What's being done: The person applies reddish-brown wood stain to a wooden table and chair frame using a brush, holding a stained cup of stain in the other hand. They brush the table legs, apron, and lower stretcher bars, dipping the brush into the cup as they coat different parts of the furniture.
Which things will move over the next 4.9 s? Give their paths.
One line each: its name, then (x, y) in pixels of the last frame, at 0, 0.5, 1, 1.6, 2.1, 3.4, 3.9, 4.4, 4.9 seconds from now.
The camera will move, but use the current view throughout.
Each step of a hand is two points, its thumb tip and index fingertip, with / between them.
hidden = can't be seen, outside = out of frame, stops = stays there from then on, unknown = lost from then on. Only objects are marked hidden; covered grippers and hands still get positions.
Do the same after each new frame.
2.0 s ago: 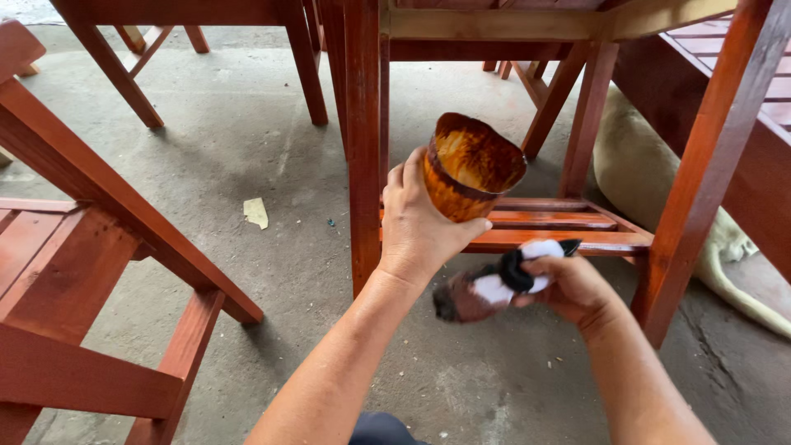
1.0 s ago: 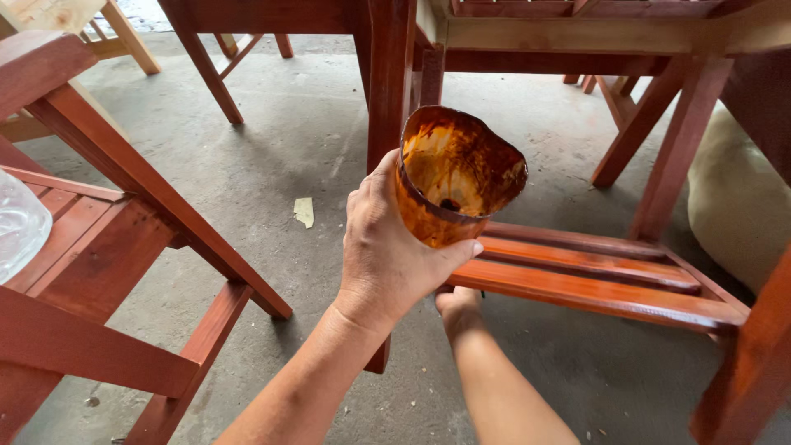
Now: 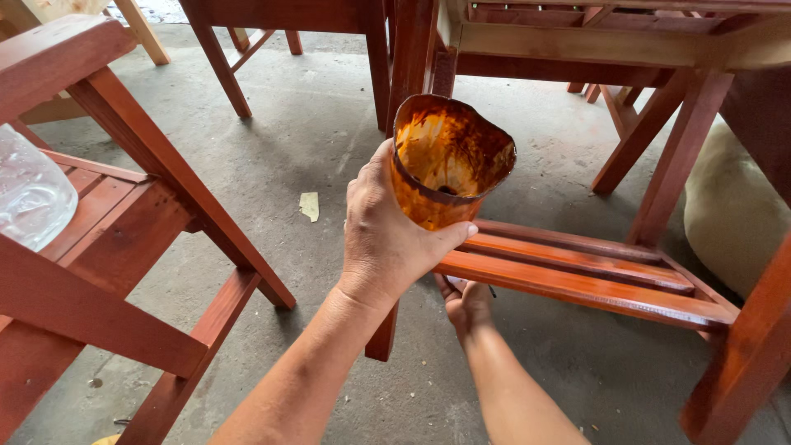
stained amber plastic cup: (450, 162) (459, 158) (470, 163) (553, 183) (565, 192) (560, 183) (574, 182) (568, 180) (563, 178)
cloth-wrapped paintbrush: (457, 286) (459, 285) (463, 287) (634, 331) hidden hidden (657, 340) (649, 342) (651, 339)
left hand: (469, 232)/(399, 136) (480, 230)/(407, 134) (491, 230)/(422, 136) (570, 257)/(494, 157) (577, 263)/(508, 166) (577, 261)/(500, 152) (593, 271)/(515, 154) (596, 263)/(502, 150) (589, 262)/(503, 153)
right hand: (474, 257)/(462, 250) (469, 285)/(459, 275) (472, 279)/(471, 270) (612, 352)/(605, 347) (603, 324)/(599, 320) (599, 322)/(603, 308) (614, 347)/(623, 344) (600, 345)/(602, 342) (622, 345)/(619, 340)

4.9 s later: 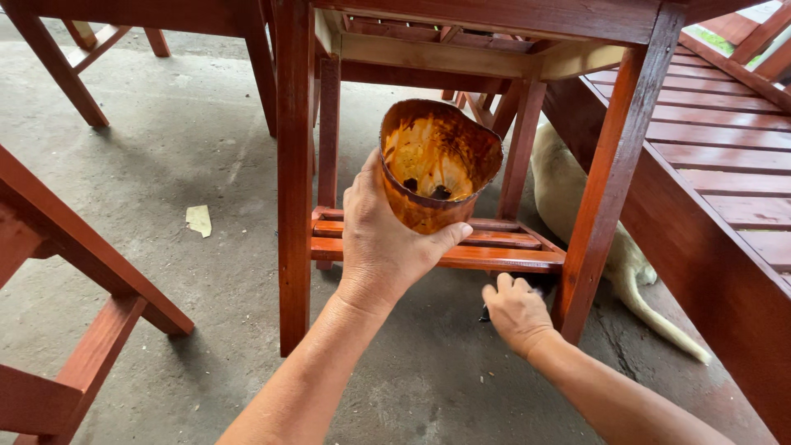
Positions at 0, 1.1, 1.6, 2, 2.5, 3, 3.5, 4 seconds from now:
stained amber plastic cup: (438, 164) (431, 227) (418, 223) (391, 192) (356, 156) (355, 154) (369, 156) (392, 165)
cloth-wrapped paintbrush: (524, 294) (489, 242) (458, 224) (554, 152) (414, 199) (404, 204) (394, 210) (526, 216)
left hand: (465, 231)/(388, 147) (435, 262)/(416, 190) (423, 260)/(399, 189) (390, 235)/(350, 159) (372, 214)/(301, 127) (371, 218)/(298, 130) (385, 208)/(316, 127) (401, 224)/(343, 136)
right hand: (505, 303)/(503, 300) (502, 268)/(499, 260) (447, 236)/(445, 223) (559, 155)/(585, 133) (390, 207)/(393, 194) (345, 202)/(350, 180) (363, 224)/(361, 196) (530, 224)/(519, 221)

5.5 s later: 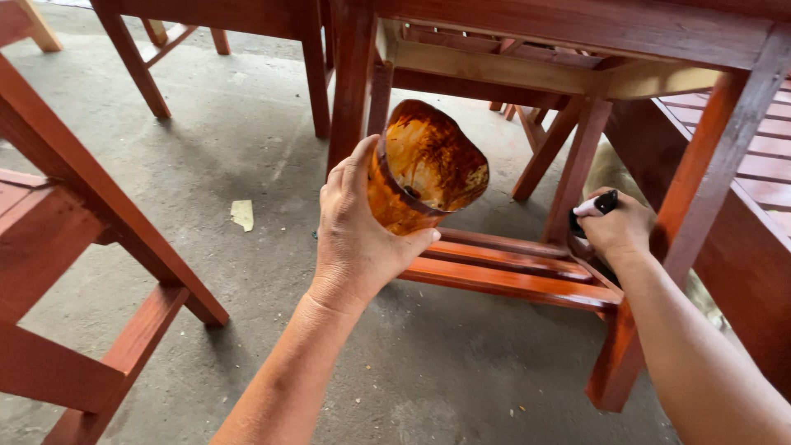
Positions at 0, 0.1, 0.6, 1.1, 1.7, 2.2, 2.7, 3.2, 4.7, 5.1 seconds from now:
stained amber plastic cup: (425, 167) (426, 162) (408, 154) (392, 153) (425, 162) (430, 157) (409, 152) (371, 141) (362, 138) (341, 136)
cloth-wrapped paintbrush: (591, 213) (575, 223) hidden hidden (548, 233) (563, 229) hidden hidden hidden hidden
left hand: (435, 235)/(376, 140) (434, 233)/(372, 133) (421, 225)/(354, 132) (407, 222)/(333, 128) (434, 229)/(373, 136) (438, 227)/(377, 133) (423, 221)/(353, 126) (389, 211)/(311, 118) (382, 210)/(296, 121) (365, 203)/(274, 119)
right hand: (577, 217)/(583, 207) (565, 227)/(572, 218) (406, 196)/(421, 176) (392, 192)/(406, 181) (549, 229)/(552, 217) (559, 221)/(560, 213) (414, 179)/(423, 172) (382, 189)/(383, 175) (367, 190)/(357, 184) (356, 177)/(351, 172)

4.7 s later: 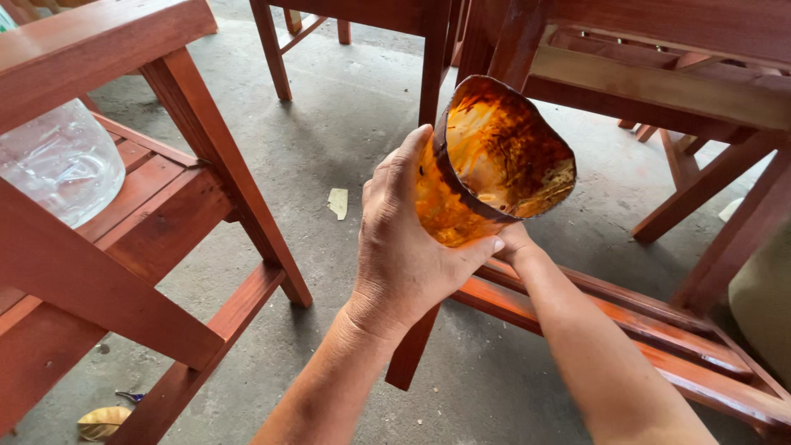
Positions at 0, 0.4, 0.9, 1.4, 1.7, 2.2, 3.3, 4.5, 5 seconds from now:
stained amber plastic cup: (493, 159) (471, 154) (502, 158) (511, 158) (512, 157) (514, 151) (518, 155) (488, 156) (505, 157)
left hand: (496, 241)/(426, 133) (480, 231)/(404, 128) (507, 241)/(431, 128) (511, 247)/(435, 125) (513, 246)/(435, 126) (516, 240)/(434, 122) (521, 231)/(442, 123) (497, 228)/(416, 132) (508, 233)/(433, 131)
right hand: (465, 202)/(454, 193) (456, 186)/(450, 179) (470, 205)/(455, 198) (486, 195)/(488, 183) (490, 190)/(492, 179) (545, 179)/(534, 179) (534, 181)/(526, 173) (488, 208)/(500, 192) (493, 193)/(500, 181)

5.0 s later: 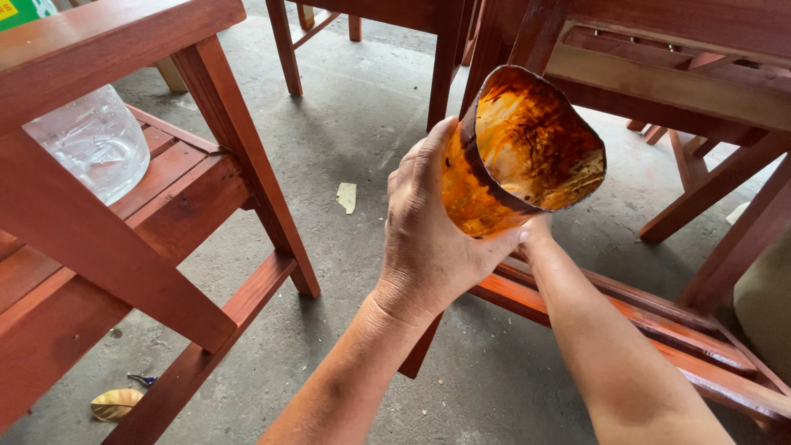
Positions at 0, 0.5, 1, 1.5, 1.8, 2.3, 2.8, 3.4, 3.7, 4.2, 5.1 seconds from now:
stained amber plastic cup: (520, 150) (529, 156) (528, 154) (533, 156) (525, 151) (522, 147) (515, 144) (498, 154) (507, 151) (528, 148) (557, 149)
cloth-wrapped paintbrush: hidden hidden hidden hidden (532, 228) hidden hidden hidden hidden (545, 224) (544, 245)
left hand: (520, 225)/(451, 123) (522, 240)/(460, 126) (525, 229)/(458, 124) (527, 232)/(462, 126) (525, 229)/(457, 122) (520, 230)/(451, 124) (515, 228)/(441, 116) (506, 224)/(429, 127) (509, 228)/(438, 123) (533, 232)/(455, 117) (551, 234)/(481, 117)
right hand: (501, 191)/(509, 179) (530, 154)/(531, 137) (528, 173)/(522, 160) (486, 215)/(497, 189) (516, 189)/(509, 188) (490, 214)/(498, 219) (483, 190)/(490, 163) (473, 176)/(477, 157) (476, 166)/(479, 140) (501, 188)/(490, 163) (545, 247)/(540, 229)

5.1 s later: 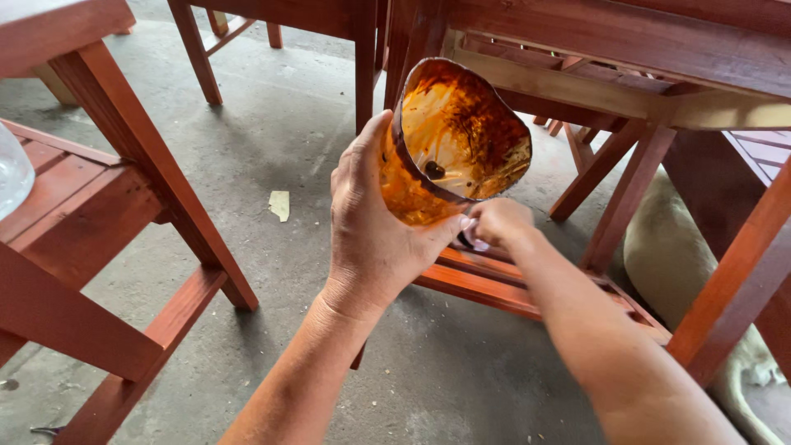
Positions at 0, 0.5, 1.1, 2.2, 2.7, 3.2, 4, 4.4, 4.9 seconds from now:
stained amber plastic cup: (452, 141) (496, 167) (516, 171) (542, 268) (528, 283) (565, 291) (593, 264) (569, 245) (542, 245)
cloth-wrapped paintbrush: (471, 232) (604, 263) (635, 287) (772, 283) (558, 301) (626, 325) outside (755, 324) (690, 298)
left hand: (460, 217)/(383, 116) (495, 241)/(437, 137) (514, 246)/(459, 141) (525, 312)/(509, 226) (521, 319)/(512, 242) (553, 324)/(548, 240) (577, 299)/(561, 221) (554, 286)/(539, 206) (535, 291)/(511, 209)
right hand: (472, 234)/(466, 218) (632, 268)/(628, 262) (646, 266)/(647, 260) outside (571, 305)/(558, 280) (631, 337)/(624, 312) outside (751, 319)/(771, 309) (687, 287)/(688, 280)

